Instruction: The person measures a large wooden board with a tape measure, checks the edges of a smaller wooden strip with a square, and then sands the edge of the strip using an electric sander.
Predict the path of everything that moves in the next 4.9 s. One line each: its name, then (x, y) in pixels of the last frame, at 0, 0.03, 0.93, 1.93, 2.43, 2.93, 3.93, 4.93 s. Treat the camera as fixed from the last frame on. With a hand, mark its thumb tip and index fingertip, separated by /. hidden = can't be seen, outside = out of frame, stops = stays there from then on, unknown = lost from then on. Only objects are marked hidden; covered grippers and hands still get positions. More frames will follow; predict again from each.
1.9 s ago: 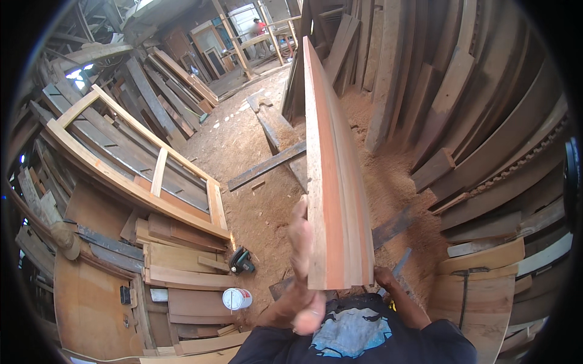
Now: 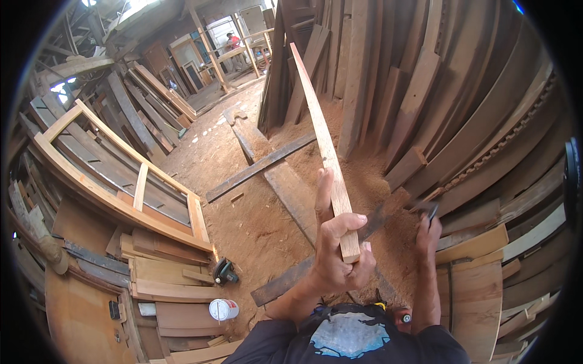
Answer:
wide striped wooden board: (330, 164) (330, 163) (332, 137) (330, 168) (343, 190) (316, 200) (316, 213) (391, 241)
metal try square: (430, 212) (425, 189) (280, 98) hidden hidden hidden (382, 284) (382, 284)
red electric planer: (401, 318) (401, 318) (401, 318) (401, 318) (401, 318) (401, 318) (400, 336) outside
left hand: (362, 240)/(360, 219) (362, 240)/(360, 220) (373, 235)/(372, 211) (373, 241)/(371, 213) (370, 245)/(375, 226) (367, 245)/(365, 216) (360, 235)/(357, 212) (391, 207)/(396, 176)
right hand: (423, 218)/(421, 221) (427, 206)/(424, 209) (330, 104)/(327, 93) (362, 280)/(364, 271) (370, 286)/(373, 279) (372, 294)/(376, 287) (403, 343)/(421, 339) outside

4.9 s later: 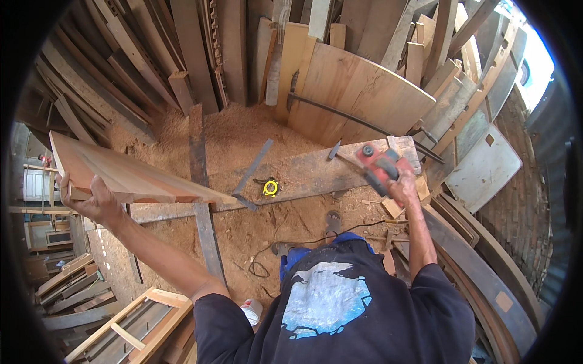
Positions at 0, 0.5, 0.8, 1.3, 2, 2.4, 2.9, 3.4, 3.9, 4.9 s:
wide striped wooden board: (128, 180) (123, 186) (124, 198) (95, 218) (118, 195) (114, 198) (127, 208) (129, 198) (122, 199) (120, 207)
red electric planer: (380, 167) (372, 161) (373, 163) (345, 196) stops
left hand: (93, 176)/(68, 171) (94, 180)/(74, 176) (98, 170)/(72, 168) (107, 164)/(76, 164) (114, 153)/(82, 170) (112, 160)/(83, 173) (107, 162)/(79, 170) (113, 133)/(85, 138) (115, 114)/(81, 128) (75, 217)/(64, 213)
right hand: (389, 182)/(389, 173) (386, 170)/(388, 161) (388, 169)/(385, 152) (225, 168)/(217, 136) (169, 196)/(167, 170) (166, 195)/(163, 172) (156, 195)/(152, 175) (164, 198)/(160, 183) (166, 198)/(162, 186) (187, 195)/(179, 186)

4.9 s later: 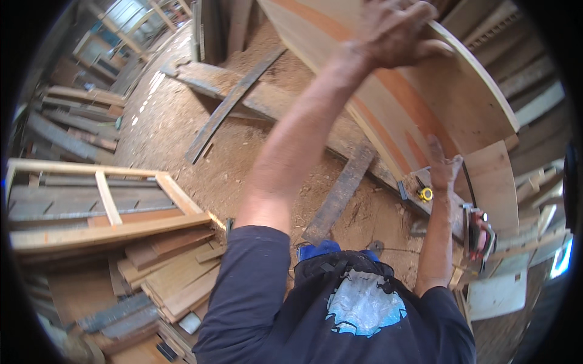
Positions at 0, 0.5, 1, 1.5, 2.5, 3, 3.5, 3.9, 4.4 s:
wide striped wooden board: (401, 91) (400, 102) (469, 171) (398, 117) (444, 144) (443, 144) (457, 185) (455, 185) (475, 190)
left hand: (444, 51)/(430, 23) (423, 75)/(384, 38) unknown
right hand: (429, 148)/(433, 137) (413, 156)/(420, 150) (447, 216)/(452, 206) (451, 218)/(458, 207) (468, 233)/(480, 223) (468, 239)/(478, 227) (466, 283)/(478, 269) (464, 305)/(475, 293) (499, 343)/(512, 310)

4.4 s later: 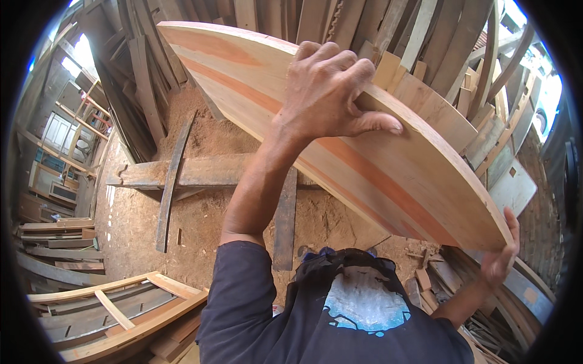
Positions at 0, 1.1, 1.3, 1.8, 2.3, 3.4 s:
wide striped wooden board: (351, 146) (397, 144) (351, 131) (301, 132) (315, 124) (315, 125)
left hand: (393, 136)/(358, 84) (248, 38)/(255, 30) (263, 33)/(268, 31) (274, 63)/(244, 44) (326, 197)/(336, 206) (320, 182)/(330, 178)
right hand: (512, 253)/(508, 210) (511, 236)/(499, 204) (512, 232)/(505, 203) (455, 182)/(467, 159) (460, 184)/(474, 168) (448, 165)/(473, 158)

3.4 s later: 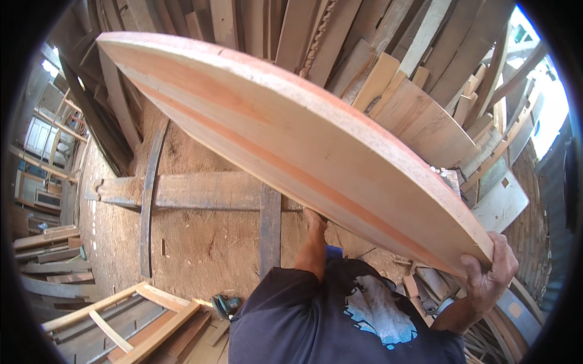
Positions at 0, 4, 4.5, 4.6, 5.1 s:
wide striped wooden board: (301, 150) (244, 325) (240, 335) (248, 335) (261, 298)
right hand: (463, 261)/(487, 237) outside/(357, 352) outside/(297, 355) outside/(304, 351) (343, 327)/(330, 316)

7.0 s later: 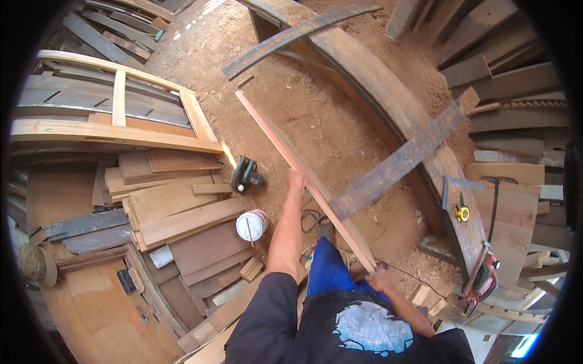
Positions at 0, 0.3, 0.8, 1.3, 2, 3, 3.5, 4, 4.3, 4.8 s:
wide striped wooden board: (305, 177) (301, 172) (306, 174) (314, 185) (311, 183) (286, 141) (288, 143) (284, 144) (283, 141) (288, 143)
left hand: (305, 167)/(304, 169) (302, 169)/(302, 171) (314, 175)/(312, 179) (337, 219)/(339, 217) (337, 219)/(339, 221) (232, 208)/(238, 211) (237, 208)/(240, 212) (235, 203)/(240, 207) (238, 214)/(241, 218) (251, 176)/(253, 180)
right hand: (367, 278)/(376, 270) (371, 277)/(375, 274) (373, 279)/(376, 273) (364, 272)/(372, 261) (378, 278)/(384, 268) (318, 189)/(326, 186) (320, 190)/(327, 190) stops

